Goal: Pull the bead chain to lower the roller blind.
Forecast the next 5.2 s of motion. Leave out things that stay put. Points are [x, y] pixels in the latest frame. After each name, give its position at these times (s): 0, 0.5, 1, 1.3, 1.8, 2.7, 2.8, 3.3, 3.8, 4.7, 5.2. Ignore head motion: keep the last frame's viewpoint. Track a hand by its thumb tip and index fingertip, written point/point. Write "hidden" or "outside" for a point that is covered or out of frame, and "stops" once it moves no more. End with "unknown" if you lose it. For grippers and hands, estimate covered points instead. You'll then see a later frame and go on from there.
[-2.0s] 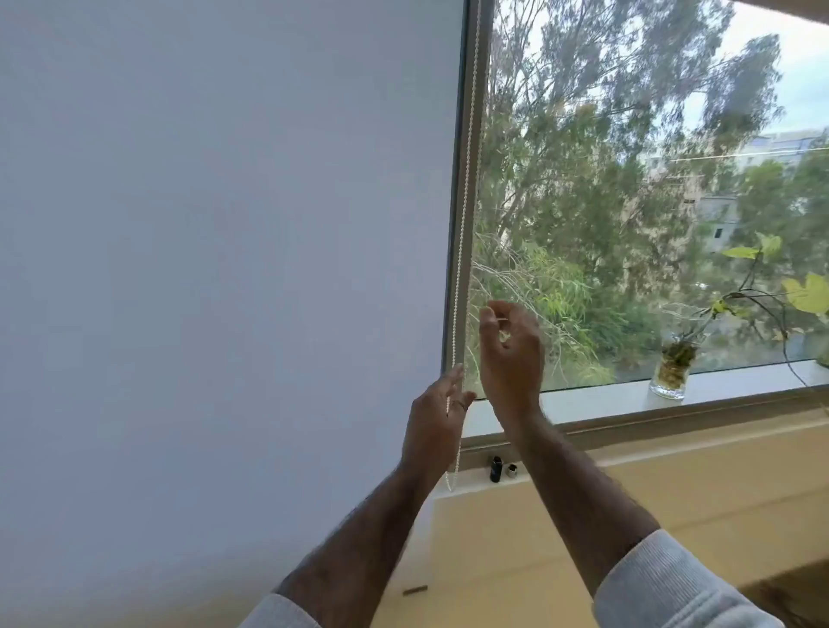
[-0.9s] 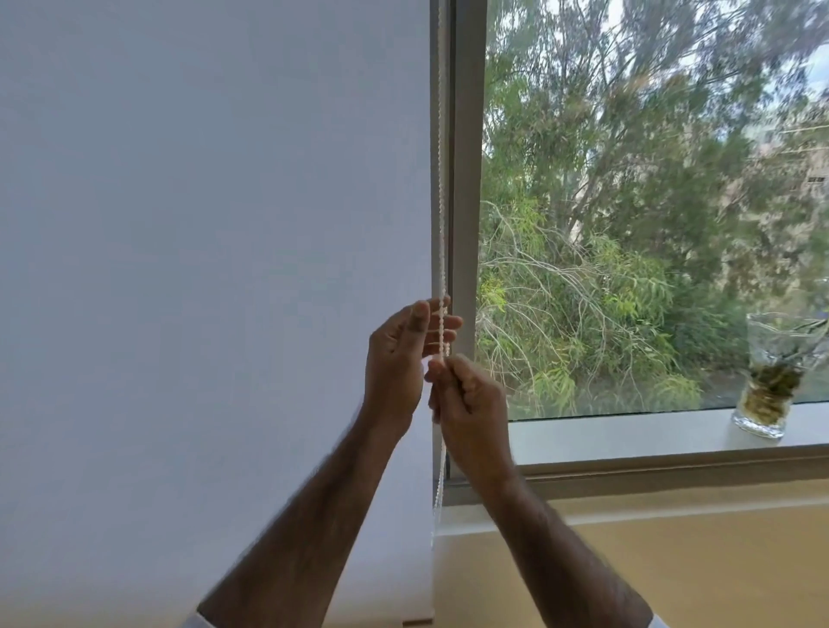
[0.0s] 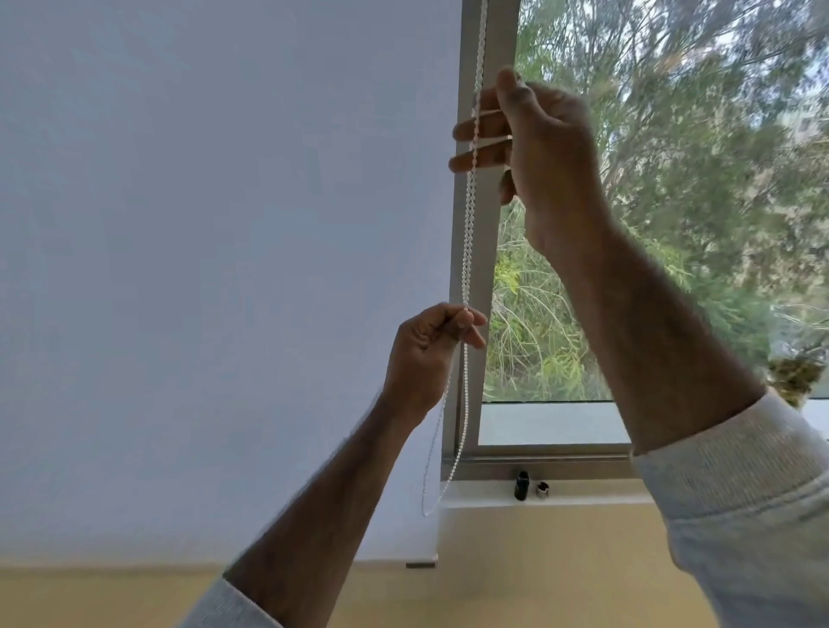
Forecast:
white bead chain: [468, 259] [486, 245] [485, 217] [476, 204] [479, 213] [451, 216] [458, 214] [463, 202] [489, 218] [472, 229] [451, 223]
white roller blind: [223, 278] [225, 265] [223, 237] [213, 213] [218, 192] [211, 155] [215, 152] [219, 124] [200, 97] [196, 64] [200, 20]
left hand: [461, 315]/[478, 323] [475, 400]/[490, 409] [476, 408]/[493, 397] [450, 301]/[477, 291] [461, 150]/[503, 155] [458, 107]/[488, 91] [462, 104]/[491, 92] [456, 227]/[482, 231] [474, 341]/[498, 348] [452, 179]/[479, 173] [450, 95]/[478, 83]
right hand: [512, 84]/[480, 110] [518, 5]/[485, 12] [519, 39]/[500, 51] [491, 170]/[475, 178] [467, 302]/[452, 313] [432, 431]/[424, 447] [435, 421]/[424, 436] [517, 212]/[483, 226] [497, 128]/[468, 135] [461, 304]/[451, 319] [437, 398]/[427, 414]

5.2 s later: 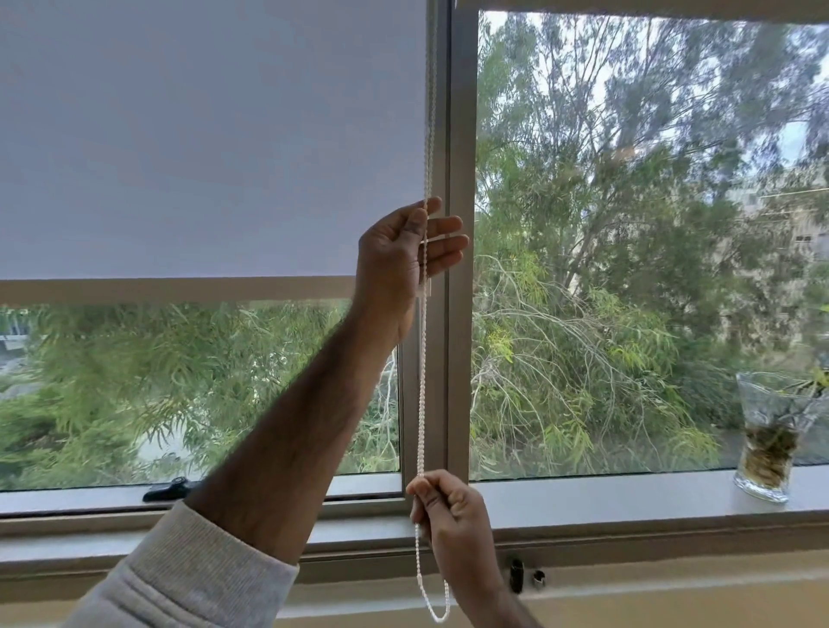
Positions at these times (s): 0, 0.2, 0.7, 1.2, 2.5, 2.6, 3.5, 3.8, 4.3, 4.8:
white bead chain: [424, 317] [425, 315] [427, 277] [446, 290] [428, 304] [427, 297] [425, 261] [434, 243] [452, 242] [448, 245]
white roller blind: [214, 149] [204, 136] [180, 89] [173, 45] outside outside outside outside hidden hidden
left hand: [417, 219]/[440, 209] [420, 221]/[441, 214] [422, 288]/[444, 286] [443, 396]/[464, 400] [420, 230]/[441, 222] [422, 226]/[444, 217] [420, 308]/[439, 307] [432, 352]/[451, 355] [464, 425]/[469, 436] [435, 395]/[455, 394]
right hand: [418, 484]/[407, 501] [411, 509]/[402, 528] [453, 404]/[430, 413] [458, 253]/[432, 258] [422, 443]/[411, 457] [418, 457]/[409, 470] [468, 346]/[444, 362] [467, 262]/[442, 281] [448, 275]/[433, 280] [449, 319]/[437, 330]

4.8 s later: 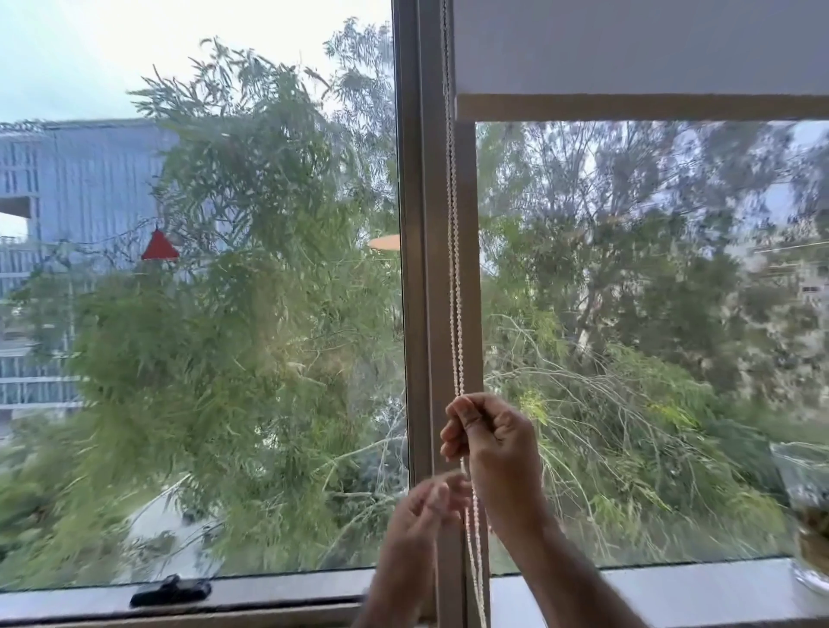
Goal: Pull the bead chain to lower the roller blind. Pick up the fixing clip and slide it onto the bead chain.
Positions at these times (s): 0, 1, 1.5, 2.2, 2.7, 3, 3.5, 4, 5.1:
white bead chain: [457, 330] [439, 367] [444, 373] [440, 384] [445, 381] [438, 382] [446, 389] [441, 436] [490, 529]
left hand: [450, 488]/[471, 485] [441, 424]/[460, 425] [441, 482]/[462, 484] [445, 552]/[458, 556] [449, 587]/[459, 594] [445, 620]/[461, 627] outside outside outside
right hand: [461, 405]/[449, 418] [438, 564]/[430, 585] [432, 615]/outside [451, 578]/[437, 580] [449, 401]/[430, 402] [436, 430]/[421, 443] [446, 491]/[427, 503] [470, 547]/[461, 535] outside

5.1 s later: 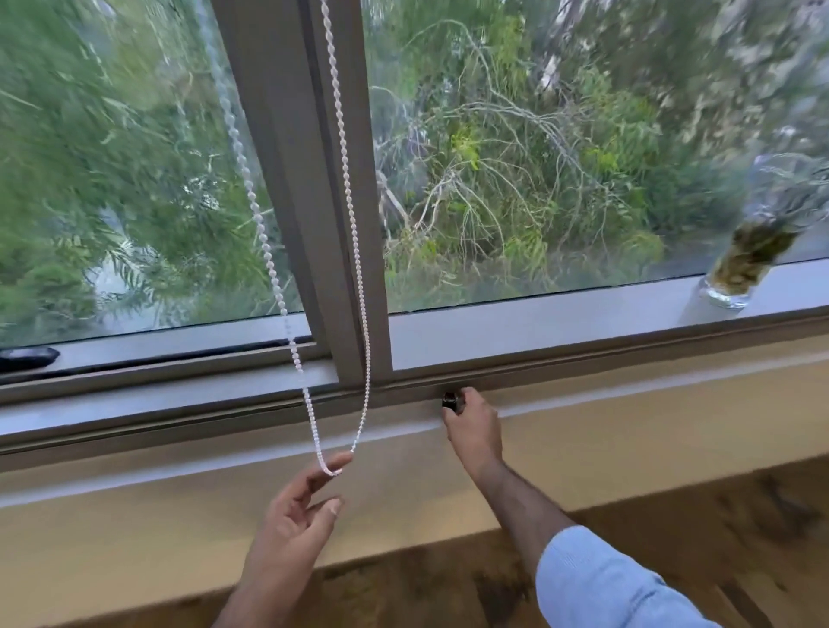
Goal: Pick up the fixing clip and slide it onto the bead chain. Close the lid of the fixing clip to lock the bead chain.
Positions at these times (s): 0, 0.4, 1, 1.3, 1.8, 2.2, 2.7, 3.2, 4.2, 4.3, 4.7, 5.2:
white bead chain: [359, 272] [346, 266] [286, 284] [309, 277] [309, 277] [346, 274] [334, 284] [361, 287] [327, 285] [327, 281] [327, 279] [312, 274]
black cylindrical clip body: [451, 403] [444, 405] [375, 477] [358, 496] [344, 469] [363, 455] [368, 460] [378, 459] [371, 441] [367, 440] [361, 441] [358, 437]
small silver clip lid: [473, 404] [473, 404] [473, 404] [473, 404] [473, 404] [473, 404] [473, 404] [473, 404] [473, 404] [473, 404] [474, 406] [445, 399]
left hand: [339, 507]/[351, 468] [314, 492]/[326, 450] [352, 517]/[351, 477] [361, 523]/[362, 485] [349, 490]/[352, 468] [360, 474]/[370, 455] [367, 479]/[378, 461] [384, 470]/[391, 446] [374, 460]/[377, 441] [372, 459]/[373, 439] [370, 459]/[368, 438] [364, 455]/[366, 435]
right hand: [448, 409]/[453, 403] [439, 411]/[436, 407] [371, 489]/[373, 467] [358, 518]/[351, 491] [392, 440]/[372, 452] [373, 436]/[375, 429] [380, 437]/[379, 427] [382, 439]/[377, 435] [491, 403]/[490, 395] [495, 401]/[501, 393] [470, 411]/[481, 399] [436, 405]/[438, 391]

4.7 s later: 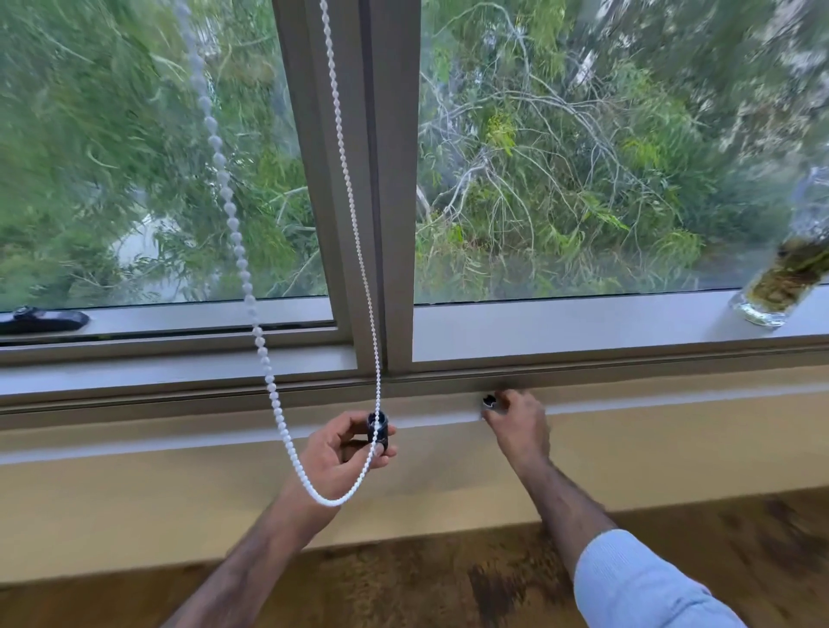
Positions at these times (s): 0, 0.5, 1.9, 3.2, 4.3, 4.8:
white bead chain: [363, 265] [349, 259] [329, 283] [317, 271] [313, 265] [347, 253]
black cylindrical clip body: [377, 430] [375, 426] [369, 418] [356, 401] [362, 407] [357, 398]
small silver clip lid: [490, 404] [463, 395] [363, 397] [365, 378] [370, 388] [370, 381]
left hand: [386, 448]/[385, 428] [380, 445]/[383, 424] [374, 435]/[377, 418] [352, 422]/[366, 406] [356, 425]/[376, 412] [343, 409]/[370, 401]
right hand: [485, 409]/[497, 398] [454, 401]/[457, 387] [375, 398]/[352, 379] [376, 386]/[359, 362] [378, 396]/[356, 376] [381, 394]/[360, 373]

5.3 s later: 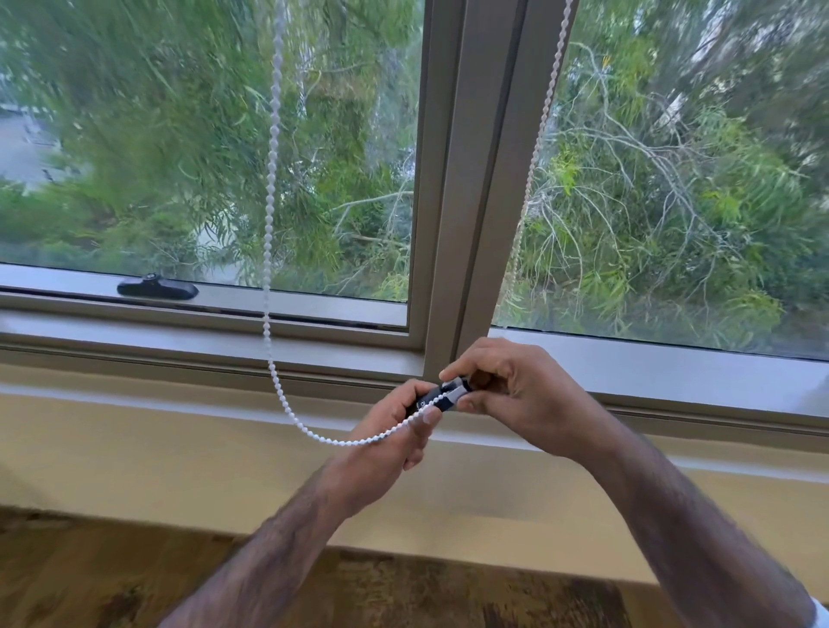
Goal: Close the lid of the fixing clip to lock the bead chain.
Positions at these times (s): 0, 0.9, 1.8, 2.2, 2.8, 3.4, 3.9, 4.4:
white bead chain: [516, 259] [524, 248] [490, 242] [487, 243] [448, 263] [461, 249] [474, 265] [484, 288]
black cylindrical clip body: [431, 400] [438, 407] [441, 421] [432, 446] [421, 501] [419, 491] [418, 490] [409, 494]
small silver clip lid: [455, 390] [457, 398] [452, 410] [439, 430] [422, 489] [420, 480] [419, 480] [413, 486]
left hand: [445, 406]/[451, 408] [444, 415]/[450, 418] [452, 428]/[459, 422] [454, 461]/[454, 450] [429, 516]/[430, 508] [429, 507]/[425, 499] [416, 507]/[424, 483] [410, 515]/[413, 500]
right hand: [460, 404]/[443, 383] [464, 411]/[449, 388] [454, 421]/[443, 410] [440, 464]/[450, 441] [412, 515]/[415, 494] [409, 500]/[413, 487] [402, 502]/[410, 493] [399, 508]/[402, 496]

